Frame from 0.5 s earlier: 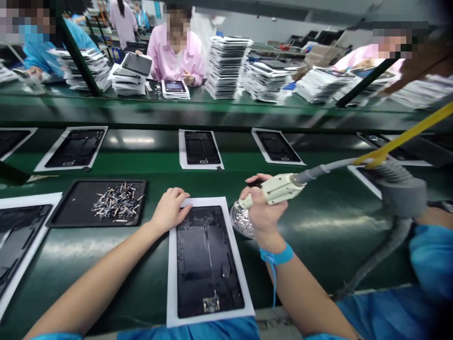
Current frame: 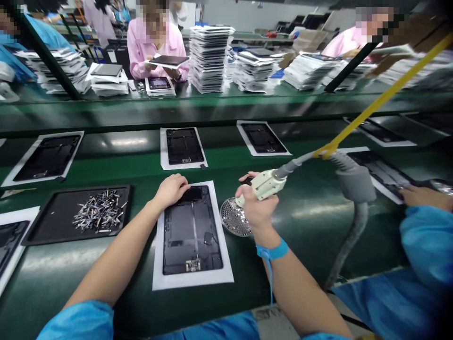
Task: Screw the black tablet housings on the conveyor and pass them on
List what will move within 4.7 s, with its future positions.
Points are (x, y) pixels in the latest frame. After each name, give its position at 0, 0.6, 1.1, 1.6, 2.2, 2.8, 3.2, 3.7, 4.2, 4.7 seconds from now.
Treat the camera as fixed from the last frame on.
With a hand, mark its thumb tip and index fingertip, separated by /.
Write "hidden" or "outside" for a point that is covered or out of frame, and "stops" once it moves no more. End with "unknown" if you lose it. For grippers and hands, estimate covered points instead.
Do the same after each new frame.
pale green electric screwdriver: (263, 186) (261, 186) (264, 192) (226, 238) (223, 248) (260, 214) (264, 208) (258, 207) (256, 197) (256, 192)
black tablet housing on white sheet: (191, 230) (191, 230) (189, 228) (187, 226) (187, 226) (187, 214) (193, 138) (188, 141) stops
black tablet housing on white sheet: (183, 146) (183, 146) (183, 146) (183, 146) (183, 146) (183, 146) (183, 146) (149, 142) (145, 147) (195, 257)
left hand: (188, 186)/(185, 189) (187, 187)/(184, 189) (189, 185)/(186, 188) (191, 184)/(189, 186) (191, 184)/(189, 186) (183, 174)/(183, 177) (187, 112)/(188, 116) (155, 160)/(157, 160) (143, 166)/(148, 168) (212, 318)/(217, 308)
right hand: (241, 183)/(248, 176) (238, 184)/(246, 177) (240, 188)/(245, 181) (207, 250)/(205, 225) (197, 259)/(196, 239) (238, 218)/(235, 202) (240, 209)/(237, 198) (236, 206)/(236, 198) (235, 195)/(237, 189) (238, 193)/(239, 186)

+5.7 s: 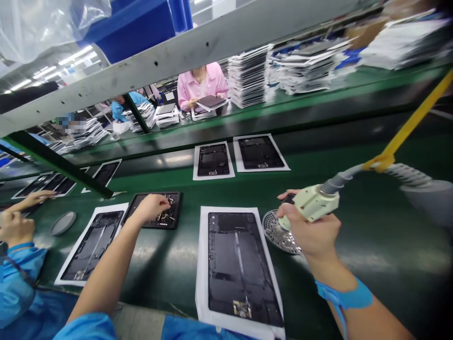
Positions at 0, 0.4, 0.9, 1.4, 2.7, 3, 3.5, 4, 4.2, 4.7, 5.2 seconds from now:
pale green electric screwdriver: (311, 205) (309, 204) (311, 206) (316, 206) (298, 209) (298, 209) (303, 209) (223, 194) (220, 194) stops
left hand: (168, 206)/(168, 210) (207, 215)/(208, 220) (208, 218)/(208, 225) (210, 212)/(208, 218) (211, 212)/(209, 218) stops
right hand: (280, 202)/(284, 197) (279, 201)/(284, 197) (279, 204)/(283, 198) (281, 204)/(285, 199) (269, 207)/(276, 199) (270, 206)/(276, 200) (272, 204)/(279, 199) (206, 198)/(211, 189) (204, 200)/(208, 191) (201, 204)/(206, 195) (201, 202)/(208, 192)

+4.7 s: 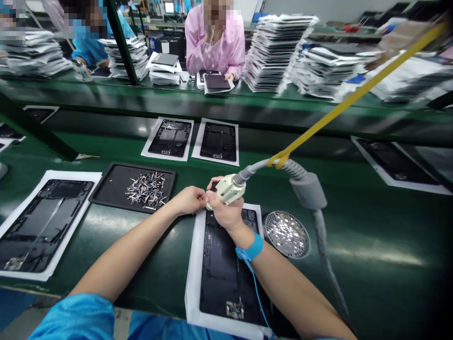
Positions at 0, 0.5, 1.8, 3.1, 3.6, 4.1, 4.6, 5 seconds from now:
pale green electric screwdriver: (229, 189) (229, 187) (335, 221) (287, 245) (281, 249) (350, 242) (356, 239) (329, 231)
black tablet housing on white sheet: (231, 264) (231, 264) (239, 260) (236, 219) (236, 221) (251, 224) (353, 177) (328, 115)
left hand: (205, 204)/(203, 208) (207, 204)/(203, 207) (210, 202)/(206, 206) (225, 177)/(222, 180) (224, 177)/(222, 179) (213, 208)/(194, 205) (198, 162)/(199, 164) (206, 131)/(202, 136)
right hand: (206, 192)/(212, 182) (207, 190)/(216, 178) (299, 211)/(307, 203) (261, 248)/(257, 225) (251, 248)/(250, 229) (312, 236)/(310, 220) (314, 226)/(310, 215) (298, 221)/(299, 211)

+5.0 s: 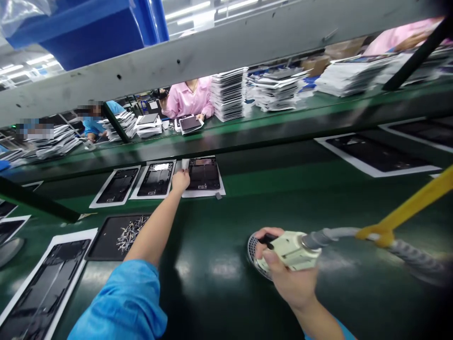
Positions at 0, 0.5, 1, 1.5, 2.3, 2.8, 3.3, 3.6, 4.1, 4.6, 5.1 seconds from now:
pale green electric screwdriver: (290, 251) (286, 248) (289, 241) (285, 235) (285, 238) (285, 238) (282, 236) (282, 236) (282, 235) (284, 238) (288, 235)
black tablet housing on white sheet: (202, 176) (148, 184) stops
black tablet housing on white sheet: (156, 179) (151, 179) (175, 201) (222, 311) stops
left hand: (185, 170)/(185, 173) (151, 198)/(156, 198) (176, 213)/(180, 216) outside (139, 225)/(142, 227) (135, 223)/(136, 225) (167, 247)/(167, 240) (193, 261)/(191, 253) (180, 241)/(185, 239) (187, 248)/(189, 250) (186, 241)/(187, 244)
right hand: (261, 246)/(263, 234) (258, 243)/(261, 234) (260, 237)/(263, 228) (261, 235)/(263, 225) (259, 236)/(263, 228) (259, 236)/(260, 232) (257, 235)/(259, 228) (257, 236)/(258, 227) (257, 237)/(259, 231) (258, 238)/(260, 231) (262, 233)/(265, 225)

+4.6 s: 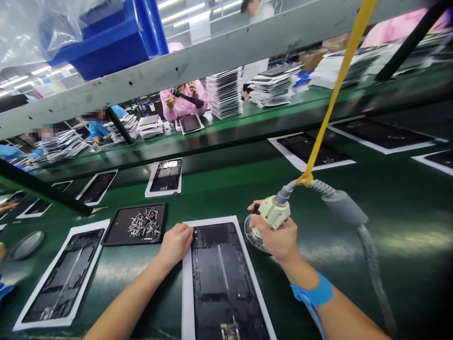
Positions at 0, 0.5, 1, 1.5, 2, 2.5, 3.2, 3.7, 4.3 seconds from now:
pale green electric screwdriver: (273, 213) (276, 211) (275, 207) (279, 206) (279, 205) (203, 210) (194, 214) (275, 205) (274, 206)
black tablet housing on white sheet: (224, 280) (224, 280) (224, 280) (224, 280) (224, 280) (224, 280) (224, 280) (220, 274) (216, 224)
left hand: (190, 232)/(193, 235) (190, 226)/(191, 230) (193, 227)/(194, 230) (193, 226)/(194, 230) (193, 226)/(194, 230) (195, 227)/(197, 230) (193, 228)/(194, 231) (214, 226)/(210, 227) (207, 190)/(206, 194)
right hand: (251, 215)/(253, 210) (254, 211)/(257, 204) (251, 206)/(258, 199) (255, 206)/(262, 198) (256, 204)/(262, 199) (186, 217)/(191, 206) (180, 219)/(183, 209) (252, 204)/(257, 196) (252, 208)/(257, 198)

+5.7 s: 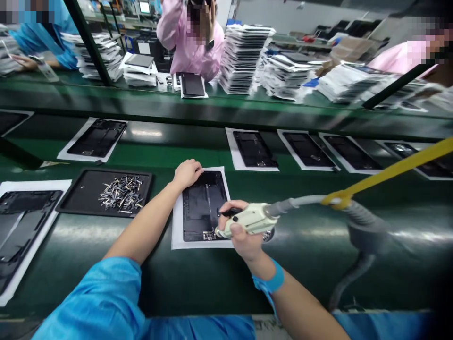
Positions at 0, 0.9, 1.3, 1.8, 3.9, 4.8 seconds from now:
pale green electric screwdriver: (251, 220) (248, 218) (276, 213) (282, 211) (273, 210) (288, 201)
black tablet housing on white sheet: (205, 206) (205, 209) (217, 213) (206, 194) (157, 137) (157, 137)
black tablet housing on white sheet: (253, 149) (253, 149) (253, 149) (253, 149) (225, 143) (215, 272)
left hand: (202, 170)/(200, 172) (192, 179)/(187, 176) (177, 212)/(175, 217) (172, 184)/(173, 185) (211, 165)/(213, 166) (203, 325)/(199, 321)
right hand: (231, 223)/(231, 206) (230, 218)/(230, 208) (253, 211)/(254, 202) (258, 208)/(259, 199) (253, 207)/(254, 200) (266, 199)/(268, 191)

